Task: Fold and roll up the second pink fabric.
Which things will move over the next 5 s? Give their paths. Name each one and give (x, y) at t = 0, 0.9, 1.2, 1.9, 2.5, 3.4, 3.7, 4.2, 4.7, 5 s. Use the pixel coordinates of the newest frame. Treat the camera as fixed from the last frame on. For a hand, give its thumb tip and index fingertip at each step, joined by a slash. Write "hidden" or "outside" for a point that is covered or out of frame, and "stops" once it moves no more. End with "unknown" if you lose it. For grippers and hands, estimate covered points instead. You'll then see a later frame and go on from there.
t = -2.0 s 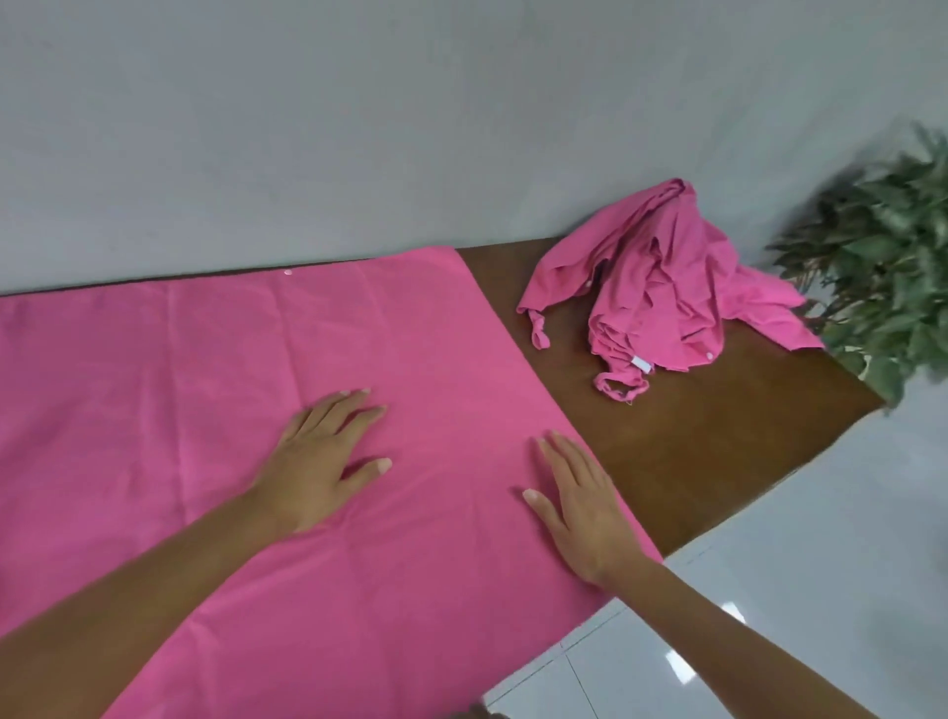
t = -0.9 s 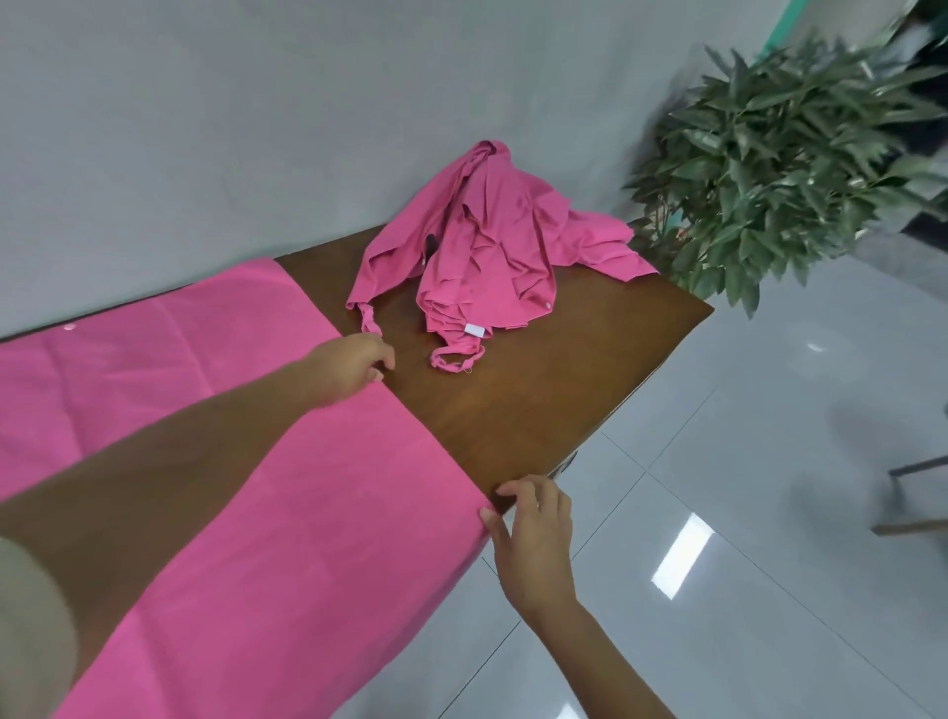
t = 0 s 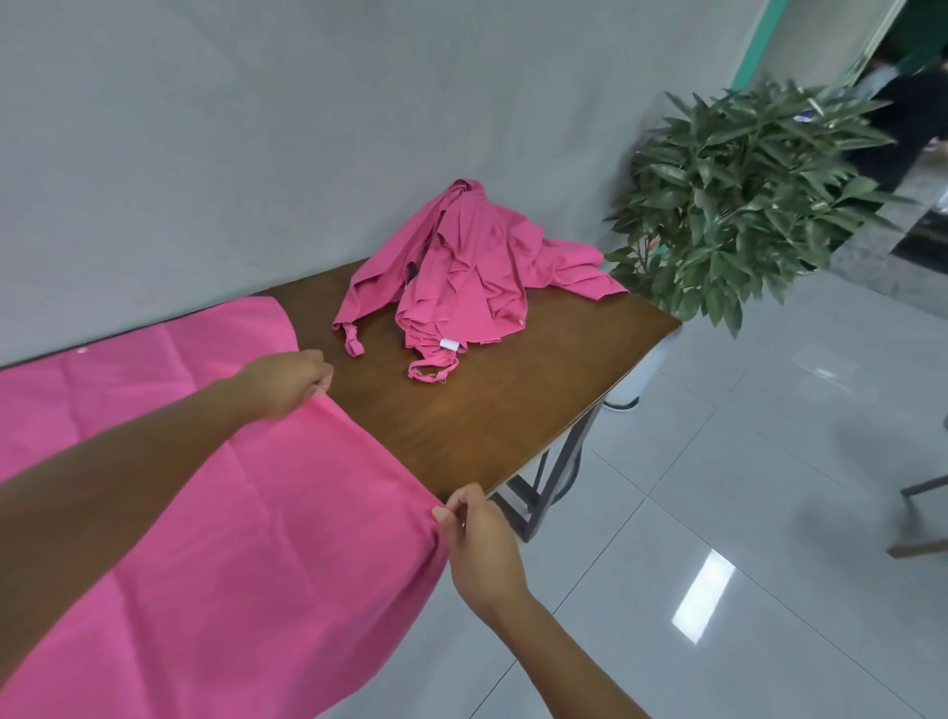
large flat pink fabric: (148, 578) outside outside outside outside hidden hidden hidden hidden hidden
left hand: (294, 389)/(306, 398) (132, 487)/(110, 493) (75, 514)/(48, 520) outside outside unknown
right hand: (441, 503)/(446, 520) (281, 682)/outside outside outside outside unknown

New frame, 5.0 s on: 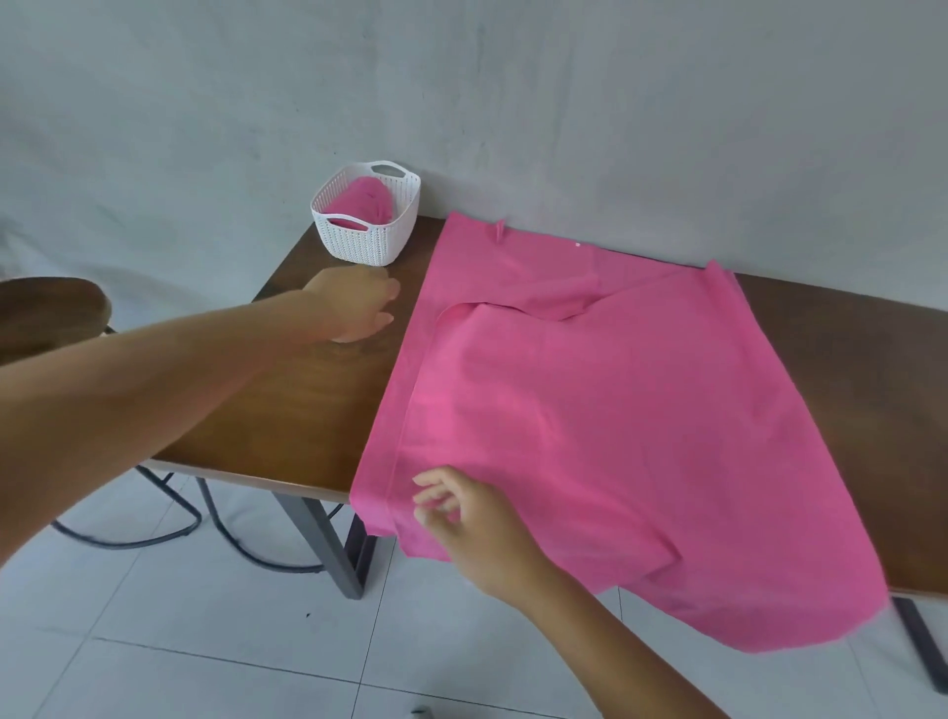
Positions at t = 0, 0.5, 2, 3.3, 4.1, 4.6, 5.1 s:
large flat pink fabric: (600, 415) (600, 415) (576, 331) (559, 303) (580, 336) (585, 338) (595, 329)
left hand: (389, 316)/(383, 299) (435, 351)/(444, 318) (499, 246)/(484, 237) (469, 193)/(468, 199) (494, 234)/(496, 237) (474, 222)/(467, 227) (481, 219)/(476, 224)
right hand: (424, 505)/(414, 478) (540, 457)/(529, 441) (559, 240)/(549, 231) (546, 195)/(531, 192) (627, 244)/(618, 245) (655, 269)/(657, 267) (686, 290)/(687, 292)

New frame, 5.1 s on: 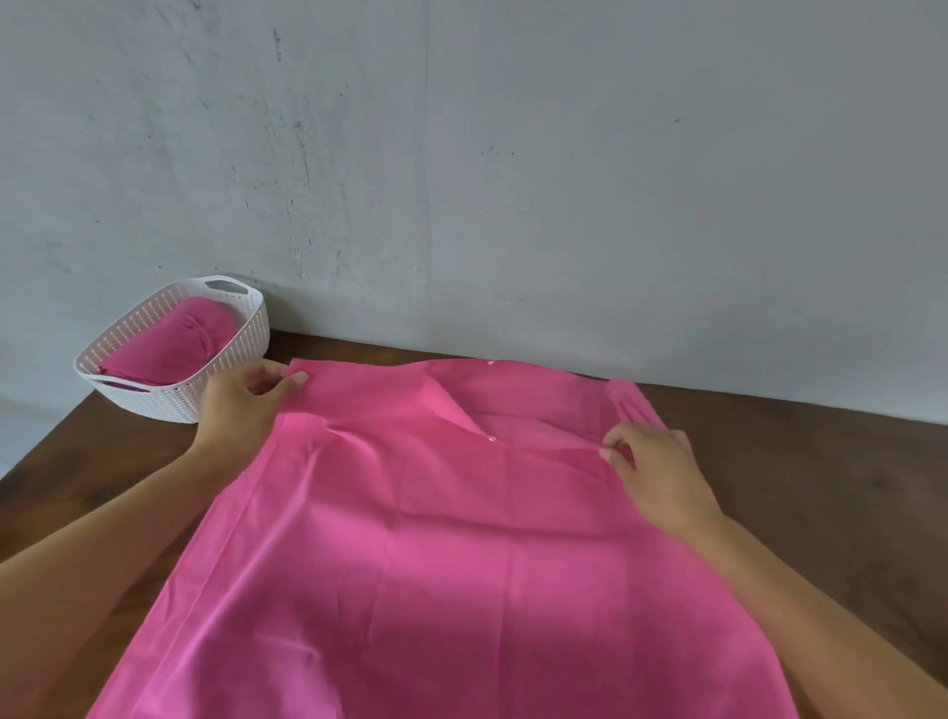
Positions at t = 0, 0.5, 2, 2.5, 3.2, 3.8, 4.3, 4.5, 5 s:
large flat pink fabric: (452, 556) (452, 607) outside outside outside outside outside outside outside
left hand: (305, 376)/(302, 380) (309, 401)/(303, 403) (114, 481)/(105, 497) (1, 634)/outside outside outside outside outside outside
right hand: (605, 452)/(606, 456) (586, 520)/(591, 530) (839, 681)/(802, 622) outside outside outside outside outside outside

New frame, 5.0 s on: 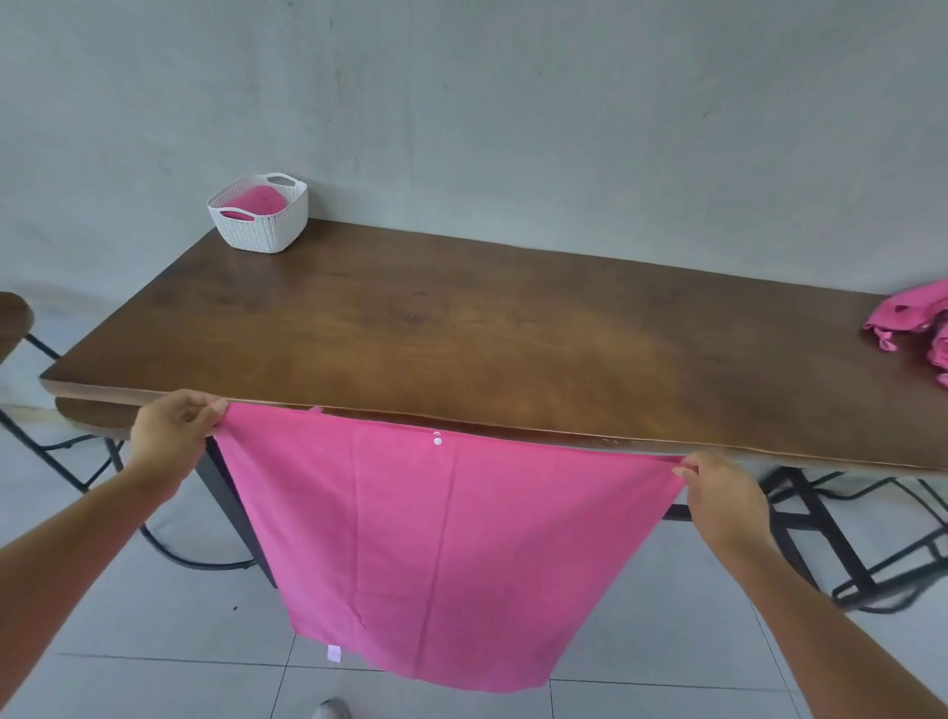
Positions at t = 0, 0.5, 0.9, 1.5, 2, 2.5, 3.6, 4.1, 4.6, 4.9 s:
large flat pink fabric: (437, 541) (416, 472) (426, 449) (451, 427) (476, 397) (477, 359) (475, 328) (465, 348) stops
left hand: (225, 406)/(226, 411) (236, 360)/(238, 371) (255, 347)/(258, 356) (302, 303)/(301, 313) (340, 274)/(338, 281) (353, 248)/(354, 253) (366, 223)/(364, 226) (394, 237)/(389, 230) (519, 292)/(510, 284) (521, 299)/(516, 287)
right hand: (686, 469)/(688, 473) (649, 422)/(641, 430) (634, 412)/(639, 422) (627, 350)/(628, 356) (627, 312)/(628, 314) (615, 284)/(618, 285) (599, 256)/(607, 257) (571, 266)/(590, 259) (586, 299)/(604, 292) (600, 318)/(619, 312)

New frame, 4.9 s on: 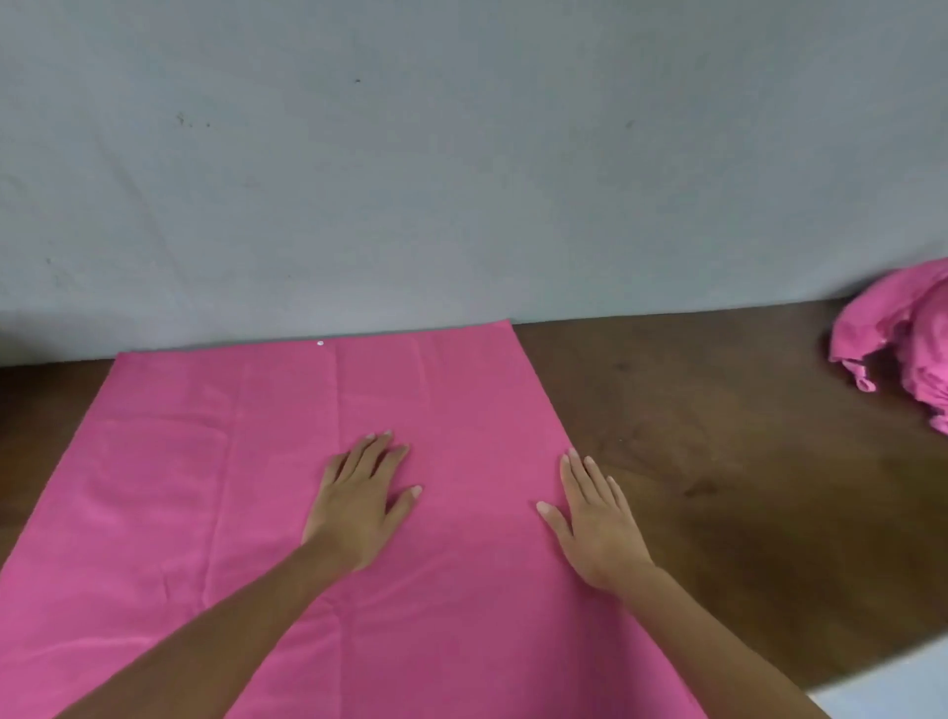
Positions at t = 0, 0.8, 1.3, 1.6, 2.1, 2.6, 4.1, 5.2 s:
large flat pink fabric: (333, 519) (333, 519) (333, 519) (333, 519) (374, 538) (353, 563) outside outside
left hand: (413, 484)/(403, 441) (412, 485)/(400, 449) (466, 484)/(456, 447) (553, 480)/(561, 457) (574, 472)/(573, 475) (541, 461)/(538, 467) (20, 504)/(4, 508) outside
right hand: (549, 501)/(568, 453) (669, 718)/(708, 665) (658, 708)/(721, 671) (660, 703)/(716, 665) (674, 703)/outside outside outside outside

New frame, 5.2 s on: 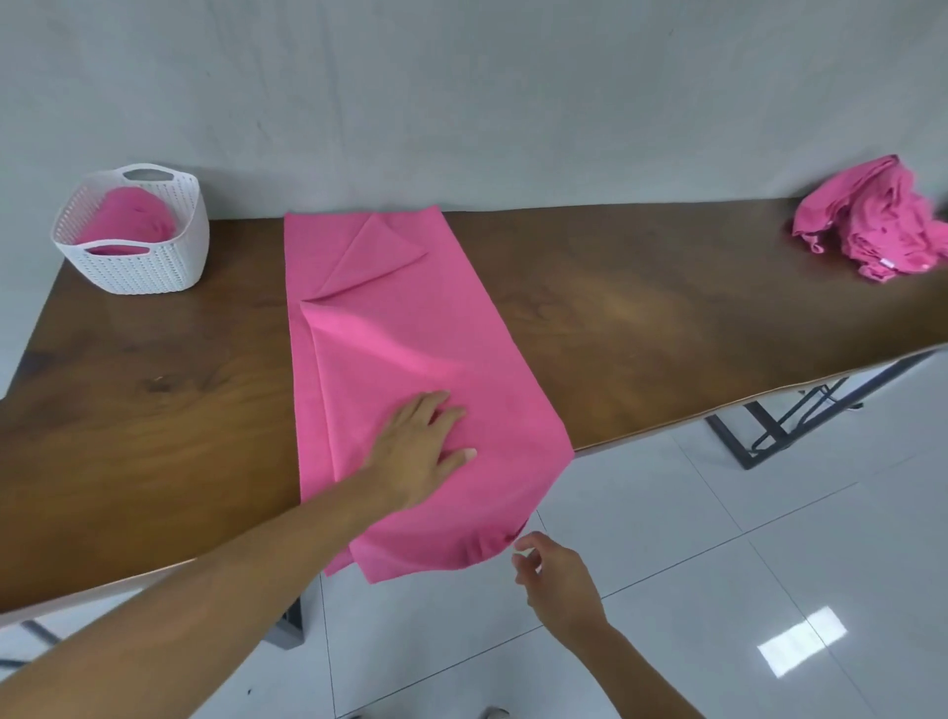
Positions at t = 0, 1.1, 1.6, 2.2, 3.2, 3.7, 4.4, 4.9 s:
large flat pink fabric: (415, 385) (396, 394) (385, 393) (403, 378) (403, 378) (403, 345) (405, 334) (397, 335)
left hand: (470, 446)/(458, 410) (462, 443)/(454, 410) (463, 442)/(453, 410) (463, 444)/(455, 411) (422, 284)/(402, 276) (407, 245)/(401, 249) (366, 210)/(351, 231) (298, 222)/(288, 233)
right hand: (518, 555)/(512, 555) (561, 571)/(544, 561) (571, 583)/(558, 588) (601, 464)/(587, 462) (481, 320)/(477, 311) (482, 267)/(477, 262) (436, 217)/(426, 215) (424, 204)/(424, 210)

